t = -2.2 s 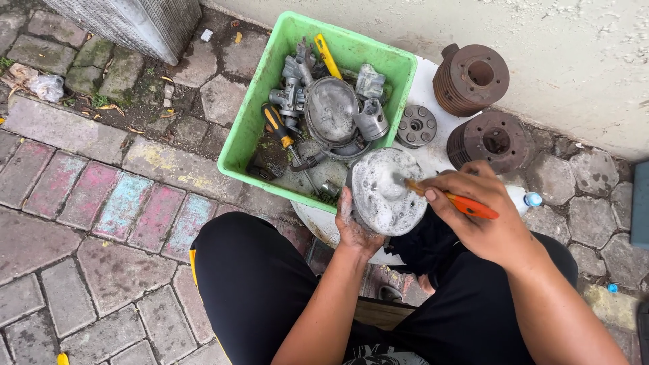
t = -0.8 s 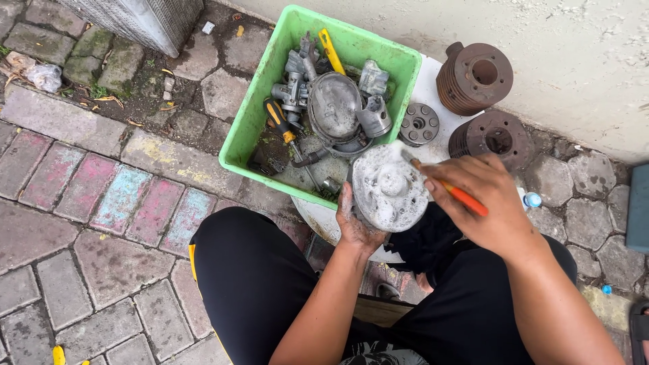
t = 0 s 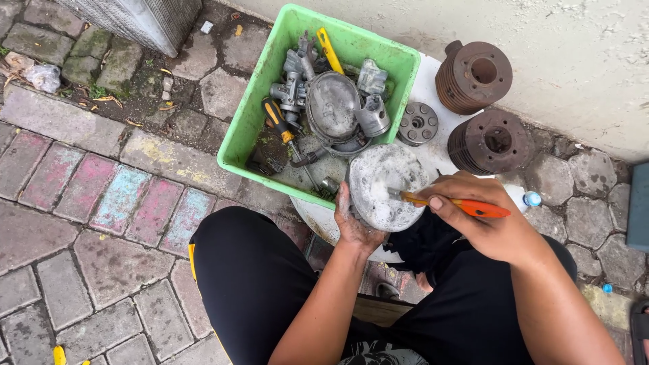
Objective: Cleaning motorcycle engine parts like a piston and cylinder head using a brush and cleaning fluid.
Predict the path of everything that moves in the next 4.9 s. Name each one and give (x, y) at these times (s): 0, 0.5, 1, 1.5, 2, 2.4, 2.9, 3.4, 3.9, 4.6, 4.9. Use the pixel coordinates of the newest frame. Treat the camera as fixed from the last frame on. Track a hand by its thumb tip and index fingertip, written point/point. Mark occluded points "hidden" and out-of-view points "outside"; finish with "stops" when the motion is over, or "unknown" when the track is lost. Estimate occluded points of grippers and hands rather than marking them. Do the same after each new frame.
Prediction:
round soapy metal cylinder head: (387, 188) (388, 188) (388, 187) (382, 187) (380, 182) (386, 186) (387, 186) (406, 195) (451, 223) (393, 225) (379, 210)
orange-handled paintbrush: (449, 204) (447, 192) (458, 190) (471, 187) (451, 209) (448, 223) (452, 213) (469, 213) (540, 251) (468, 236) (433, 211)
left hand: (344, 181)/(374, 171) (345, 181)/(377, 167) (342, 181)/(375, 168) (332, 184)/(366, 167) (333, 182)/(364, 167) (343, 183)/(376, 166) (343, 181)/(377, 170) (358, 184)/(392, 175) (401, 210)/(432, 205) (344, 219)/(382, 206) (329, 207)/(372, 190)
right hand: (433, 200)/(419, 193) (432, 194)/(421, 195) (437, 189)/(431, 186) (458, 175)/(451, 187) (432, 203)/(424, 206) (427, 217)/(417, 224) (432, 206)/(422, 204) (453, 206)/(444, 210) (517, 246)/(518, 240) (453, 233)/(452, 235) (417, 217)/(415, 213)

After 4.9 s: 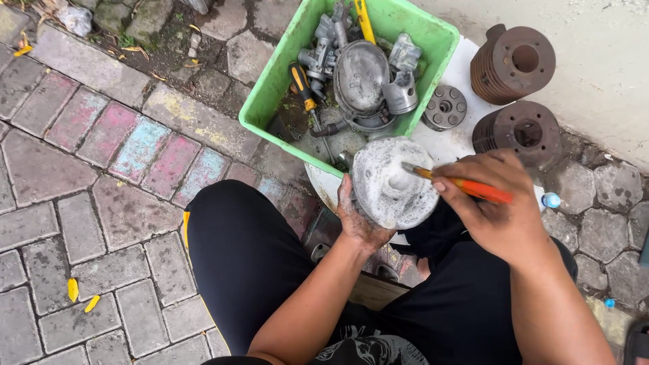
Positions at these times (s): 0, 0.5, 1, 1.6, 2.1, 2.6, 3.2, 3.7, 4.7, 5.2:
round soapy metal cylinder head: (396, 184) (397, 181) (388, 178) (380, 170) (384, 172) (382, 166) stops
orange-handled paintbrush: (456, 182) (446, 176) (420, 173) (411, 175) (422, 159) (435, 153) (464, 177) (454, 152) (457, 192) (451, 189)
left hand: (346, 175)/(391, 164) (349, 169)/(391, 163) (338, 168)/(383, 159) (334, 160)/(376, 151) (340, 163)/(385, 163) (335, 159)/(375, 147) (336, 159)/(376, 144) (339, 157)/(379, 148) stops
right hand: (439, 187)/(437, 183) (436, 177)/(433, 173) (409, 185)/(404, 165) (400, 178)/(389, 176) (407, 163)/(399, 154) (420, 155)/(417, 148) (447, 168)/(440, 178) (438, 152)/(436, 148) (440, 180)/(443, 193) (433, 182)/(433, 190)

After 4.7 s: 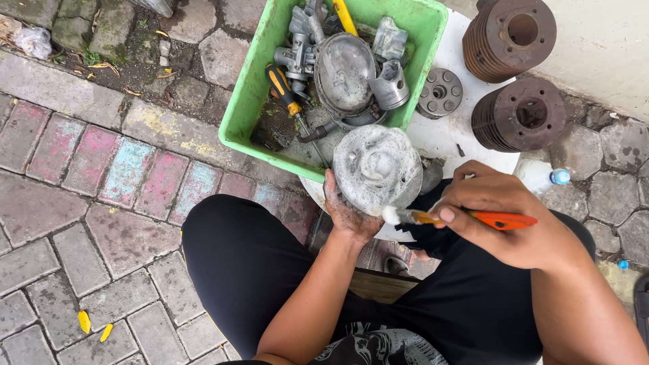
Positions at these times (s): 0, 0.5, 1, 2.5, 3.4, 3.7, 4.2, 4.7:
orange-handled paintbrush: (461, 218) (454, 216) (435, 205) (448, 174) (464, 227) (468, 209) (475, 190) (478, 187)
right hand: (441, 207)/(445, 217) (433, 210)/(434, 215) (411, 207)/(403, 202) (431, 171)/(419, 166) (446, 224)/(423, 218) (443, 207)/(437, 211) (453, 197)/(441, 195) (450, 192)/(447, 198)

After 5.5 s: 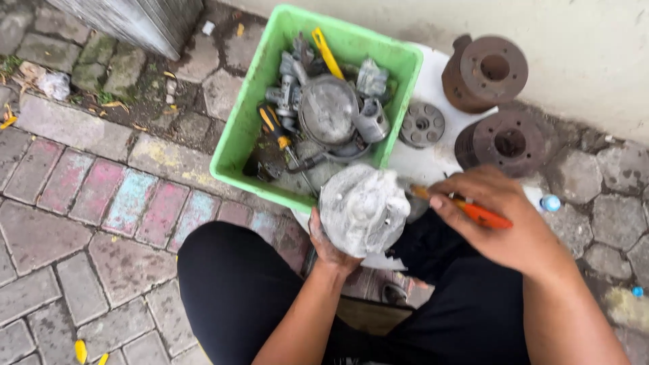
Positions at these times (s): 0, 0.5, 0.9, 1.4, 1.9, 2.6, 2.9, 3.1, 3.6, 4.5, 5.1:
round soapy metal cylinder head: (363, 211) (382, 192) (388, 151) (402, 165) (421, 170) hidden hidden hidden hidden (410, 195) (361, 187)
orange-handled paintbrush: (456, 205) (518, 174) (595, 219) (530, 274) (502, 207) (517, 176) (530, 170) (585, 173) (554, 219) (508, 219) (450, 211)
left hand: (322, 187)/(362, 170) (349, 184)/(383, 169) (349, 191)/(373, 180) (372, 197)/(408, 174) (368, 169)/(409, 148) unknown
right hand: (437, 199)/(432, 194) (513, 182)/(494, 179) (585, 224)/(571, 218) (505, 283)/(507, 261) (485, 204)/(482, 195) (530, 165)/(496, 167) (536, 145)/(528, 159) (614, 158)/(591, 169) (539, 219)/(536, 214) (491, 220)/(486, 213) (429, 217)/(425, 208)

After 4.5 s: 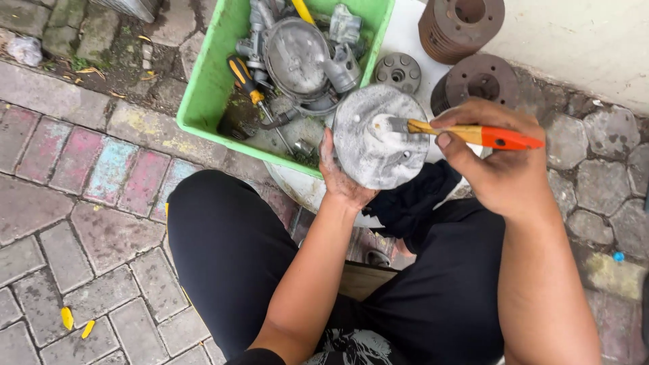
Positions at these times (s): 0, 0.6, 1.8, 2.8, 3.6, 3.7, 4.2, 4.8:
round soapy metal cylinder head: (380, 137) (333, 133) (336, 138) (385, 148) (357, 144) (358, 137) (359, 139) (346, 136)
orange-handled paintbrush: (461, 133) (403, 128) (369, 149) (433, 137) (389, 161) (383, 169) (399, 153) (396, 179)
left hand: (327, 130)/(372, 115) (283, 132)/(329, 116) (285, 131)/(332, 123) (338, 130)/(378, 121) (309, 140)/(336, 139) (309, 137)/(339, 135) (312, 133)/(343, 126) (292, 131)/(335, 121)
right hand: (444, 134)/(441, 130) (383, 135)/(380, 128) (359, 151)/(354, 142) (413, 133)/(415, 130) (376, 161)/(374, 162) (375, 169)/(369, 166) (384, 151)/(378, 149) (383, 174)/(372, 167)

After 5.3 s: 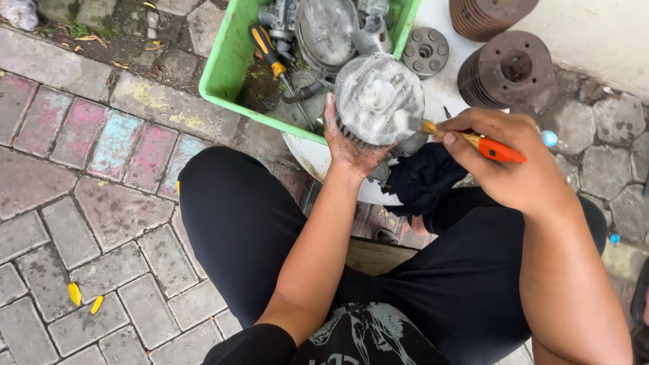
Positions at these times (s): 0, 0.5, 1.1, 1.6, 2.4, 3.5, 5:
round soapy metal cylinder head: (378, 100) (374, 105) (379, 118) (379, 103) (404, 123) (439, 103) (402, 116)
orange-handled paintbrush: (461, 138) (419, 165) (467, 77) (425, 91) (443, 87) (570, 133) (558, 90)
left hand: (328, 96)/(362, 89) (324, 101)/(362, 95) (328, 98)/(369, 88) (331, 98)/(373, 95) (371, 118)/(396, 112) (391, 93)/(434, 80) (371, 109)/(420, 98)
right hand: (445, 137)/(438, 139) (404, 161)/(399, 162) (456, 54)/(449, 67) (414, 92)/(403, 86) (433, 96)/(432, 84) (562, 121)/(558, 120) (574, 72)/(547, 86)

